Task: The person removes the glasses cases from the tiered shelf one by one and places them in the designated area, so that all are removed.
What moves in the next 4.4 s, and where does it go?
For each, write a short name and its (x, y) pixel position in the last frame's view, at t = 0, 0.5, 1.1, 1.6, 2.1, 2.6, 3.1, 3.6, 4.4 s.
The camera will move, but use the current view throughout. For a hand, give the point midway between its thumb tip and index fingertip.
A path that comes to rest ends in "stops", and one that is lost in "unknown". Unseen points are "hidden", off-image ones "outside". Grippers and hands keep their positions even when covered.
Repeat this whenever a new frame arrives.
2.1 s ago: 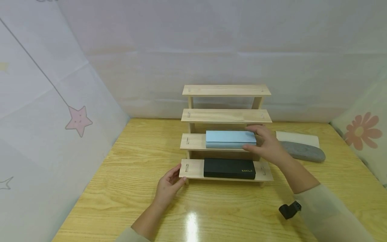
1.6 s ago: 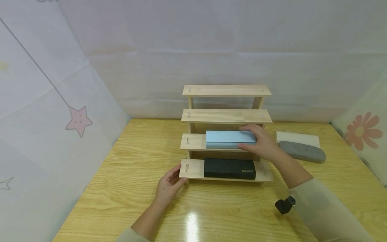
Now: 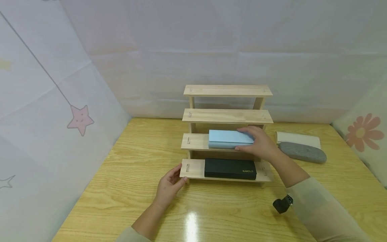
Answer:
light blue glasses case: (233, 139) (240, 139) (250, 140) (260, 140) (270, 141) (278, 142) (288, 145) (297, 147) (307, 155)
right hand: (232, 140) (239, 140) (250, 141) (259, 142) (270, 144) (279, 144) (289, 146) (298, 149) (307, 157)

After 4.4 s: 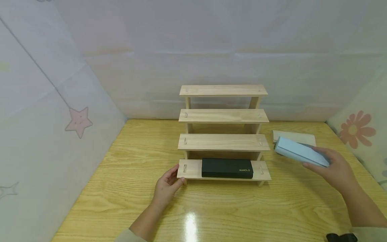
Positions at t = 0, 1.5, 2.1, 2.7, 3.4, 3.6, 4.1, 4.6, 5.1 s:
light blue glasses case: (302, 153) (300, 164) (300, 165) (301, 164) (302, 161) (302, 160) stops
right hand: (303, 155) (301, 166) (299, 168) (302, 167) (305, 162) (304, 160) (304, 156) (303, 151) (293, 148)

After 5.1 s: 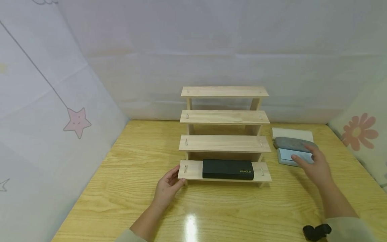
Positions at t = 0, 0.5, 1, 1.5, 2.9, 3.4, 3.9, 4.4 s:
right hand: (294, 149) (284, 150) (275, 151) (266, 155) (242, 167) (235, 167) (231, 169) (230, 171)

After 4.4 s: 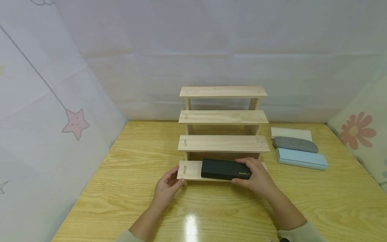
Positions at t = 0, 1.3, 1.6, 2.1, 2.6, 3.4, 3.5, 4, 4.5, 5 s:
black glasses case: (227, 169) (246, 165) (259, 163) (281, 160) (300, 158) (312, 163) (311, 165) (310, 168) (308, 172) (307, 176)
right hand: (229, 171) (249, 166) (262, 166) (284, 163) (303, 161) (315, 168) (315, 169) (315, 172) (313, 174) (311, 178)

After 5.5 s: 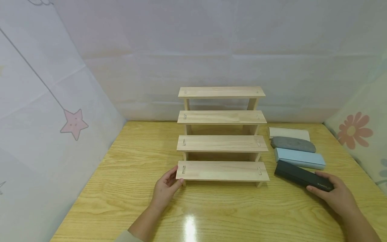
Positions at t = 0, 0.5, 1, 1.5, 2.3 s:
right hand: (307, 179) (307, 180) (311, 178) (317, 173) (318, 170)

